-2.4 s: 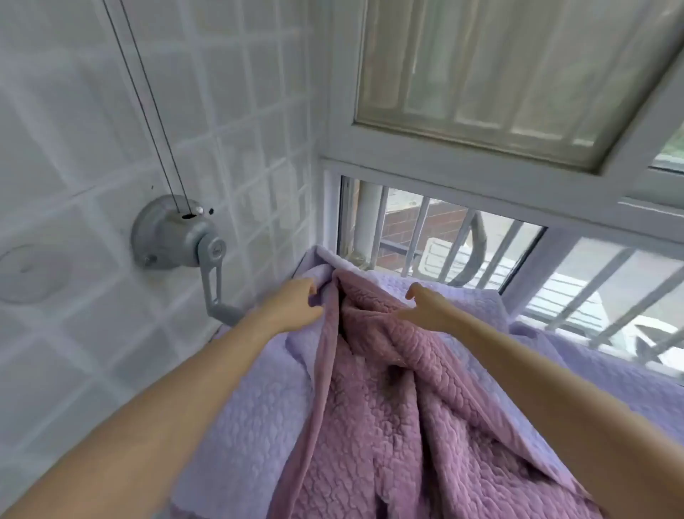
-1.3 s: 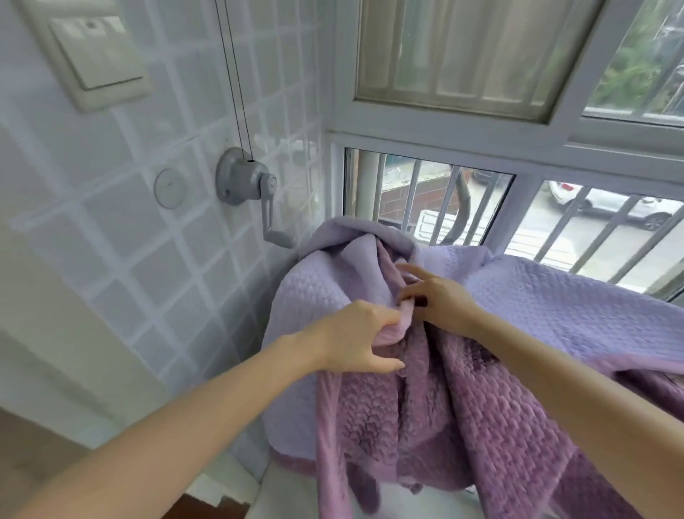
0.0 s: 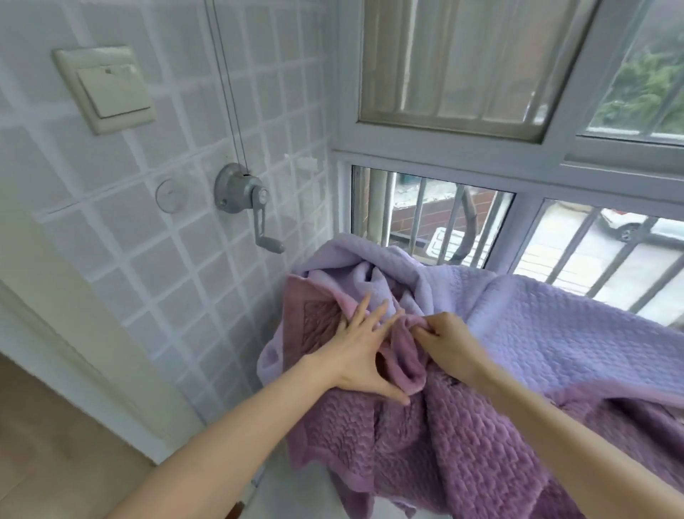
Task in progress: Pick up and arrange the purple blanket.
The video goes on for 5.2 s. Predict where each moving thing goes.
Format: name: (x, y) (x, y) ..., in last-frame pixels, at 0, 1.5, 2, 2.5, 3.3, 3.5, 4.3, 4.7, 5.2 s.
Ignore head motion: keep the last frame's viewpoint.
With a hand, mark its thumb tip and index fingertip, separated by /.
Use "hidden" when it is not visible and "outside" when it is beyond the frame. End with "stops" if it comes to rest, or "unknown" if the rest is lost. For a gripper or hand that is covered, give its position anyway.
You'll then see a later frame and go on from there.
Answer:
purple quilted blanket: (449, 380) (446, 390) (509, 413) (532, 417) (530, 428) (470, 489) hidden hidden hidden
left hand: (404, 402)/(406, 314) (354, 345)/(351, 305) (487, 320)/(469, 277) (518, 290)/(499, 291) (560, 282)/(556, 269) (623, 367)/(627, 342) unknown
right hand: (410, 325)/(422, 348) (424, 326)/(429, 322) (509, 230)/(518, 242) (570, 310)/(559, 293) (672, 244)/(630, 263) outside unknown

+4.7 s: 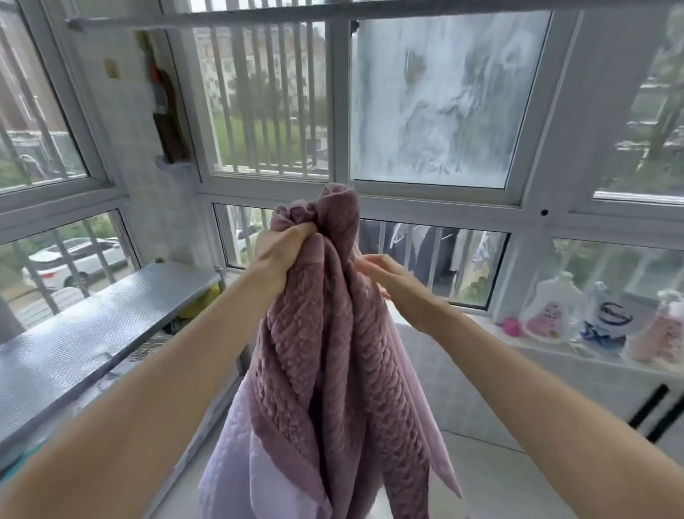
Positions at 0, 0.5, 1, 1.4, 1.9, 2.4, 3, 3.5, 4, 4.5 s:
purple quilted blanket: (326, 375) (333, 390) (328, 388) (311, 403) (319, 398) (338, 373) (330, 378) (319, 376) (307, 392) (334, 415)
left hand: (319, 230)/(315, 234) (346, 285)/(332, 246) (344, 288)/(346, 270) (315, 297)/(324, 277) (333, 300)/(328, 286) (353, 255)/(352, 240) (329, 268)/(327, 258) (350, 303)/(350, 288) (339, 273)/(333, 255) (363, 304)/(359, 290)
right hand: (349, 265)/(353, 268) (448, 265)/(435, 270) (357, 224)/(354, 211) (361, 335)/(337, 318) (343, 252)/(335, 258) (340, 207)/(328, 203) (384, 360)/(383, 349) (336, 214)/(345, 231) (296, 206)/(311, 222) (325, 255)/(339, 275)

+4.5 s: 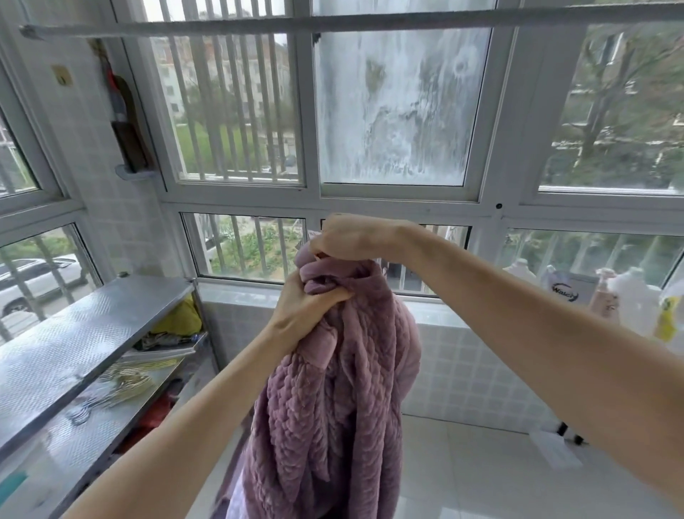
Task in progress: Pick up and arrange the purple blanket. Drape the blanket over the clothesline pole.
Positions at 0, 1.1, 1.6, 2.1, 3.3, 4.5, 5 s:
purple quilted blanket: (331, 391) (317, 265) (400, 138) (482, 78) (499, 92) (487, 93) (516, 88)
left hand: (349, 290)/(345, 278) (356, 63)/(335, 66) (373, 57)/(364, 70) outside (477, 11)/(466, 25) (511, 19)/outside outside
right hand: (313, 248)/(327, 265) (333, 146)/(387, 117) outside outside outside outside outside

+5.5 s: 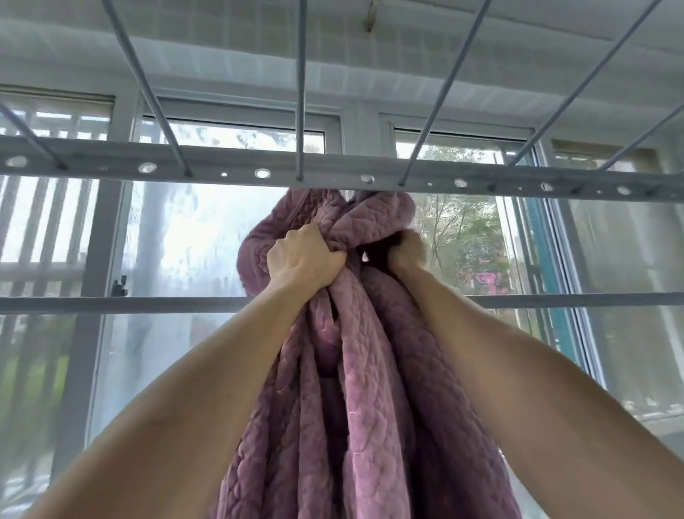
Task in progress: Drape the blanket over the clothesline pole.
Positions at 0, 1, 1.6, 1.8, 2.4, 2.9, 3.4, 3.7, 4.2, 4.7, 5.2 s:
purple quilted blanket: (358, 358) (379, 391) (387, 379) (377, 378) (364, 364) (330, 374) (359, 374) (371, 370) (367, 399) (373, 427) (387, 447)
left hand: (336, 245)/(318, 240) (368, 262)/(348, 259) (381, 268)/(360, 264) (376, 266)/(348, 260) (340, 231)/(316, 252) (320, 280)/(281, 256) (334, 243)/(308, 246) (362, 238)/(318, 234) (377, 275)/(307, 231) (357, 359)/(311, 296) (382, 334)/(340, 270)
right hand: (390, 249)/(387, 245) (341, 383)/(458, 326) (348, 390)/(435, 330) (315, 395)/(420, 330) (340, 233)/(352, 235) (292, 223)/(297, 238) (302, 379)/(380, 312) (348, 363)/(400, 307) (341, 234)/(365, 238) (369, 287)/(376, 286) (361, 451)/(399, 401)

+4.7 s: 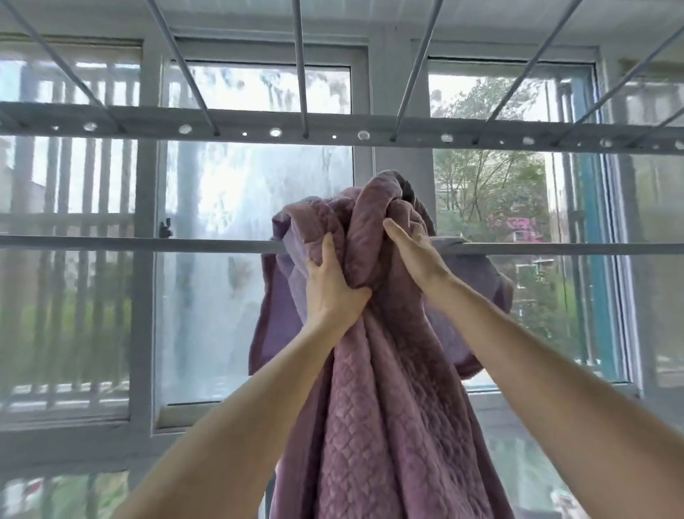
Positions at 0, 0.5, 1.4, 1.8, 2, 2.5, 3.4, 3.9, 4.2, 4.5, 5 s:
purple quilted blanket: (379, 342) (390, 359) (376, 327) (384, 382) (372, 407) (382, 439) (383, 376) (373, 302) (373, 340) (363, 376) (348, 474)
left hand: (367, 286)/(326, 229) (390, 263)/(353, 204) (330, 194)/(311, 204) (387, 255)/(301, 229) (391, 327)/(316, 301) (385, 310)/(374, 310) (354, 183)/(317, 175) (336, 148)/(331, 166) (325, 204)/(313, 212) (337, 230)/(286, 222) (345, 363)/(307, 360)
right hand: (378, 218)/(390, 221) (368, 361)/(406, 325) (372, 192)/(389, 195) (396, 201)/(411, 206) (395, 220)/(426, 226) (398, 432)/(423, 385) (392, 172)/(407, 181) (418, 154)/(416, 158) (411, 200)/(409, 207) (420, 202)/(422, 214) (393, 340)/(416, 334)

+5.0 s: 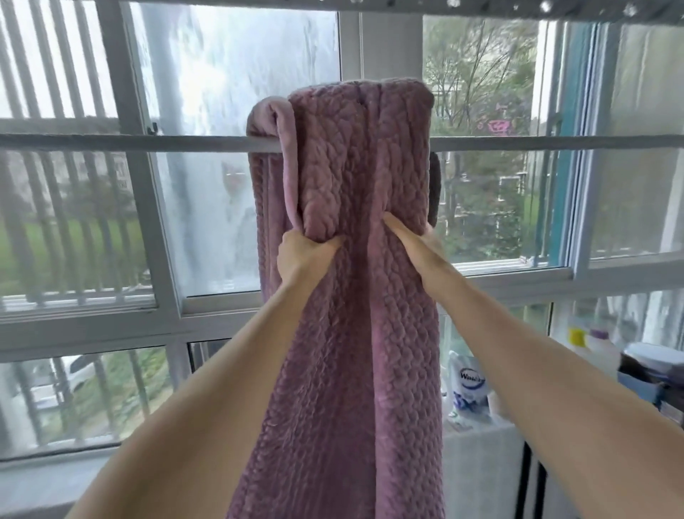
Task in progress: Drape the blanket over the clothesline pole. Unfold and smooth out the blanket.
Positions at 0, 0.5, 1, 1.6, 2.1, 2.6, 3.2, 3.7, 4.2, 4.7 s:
purple quilted blanket: (347, 305) (373, 261) (366, 226) (295, 225) (274, 236) (310, 227) (271, 214) (282, 240) (334, 226) (316, 234)
left hand: (344, 233)/(313, 236) (321, 97)/(288, 116) (282, 97)/(275, 119) (145, 65)/(160, 75) (234, 146)/(237, 136) (232, 70)/(243, 89) (124, 70)/(129, 84) (290, 120)/(279, 123) (322, 68)/(312, 104) (340, 97)/(340, 92)
right hand: (380, 213)/(397, 214) (404, 91)/(431, 114) (330, 81)/(336, 65) (301, 105)/(318, 100) (257, 125)/(255, 127) (329, 74)/(325, 75) (342, 67)/(344, 71) (318, 91)/(350, 96) (420, 101)/(388, 86) (391, 106)/(371, 102)

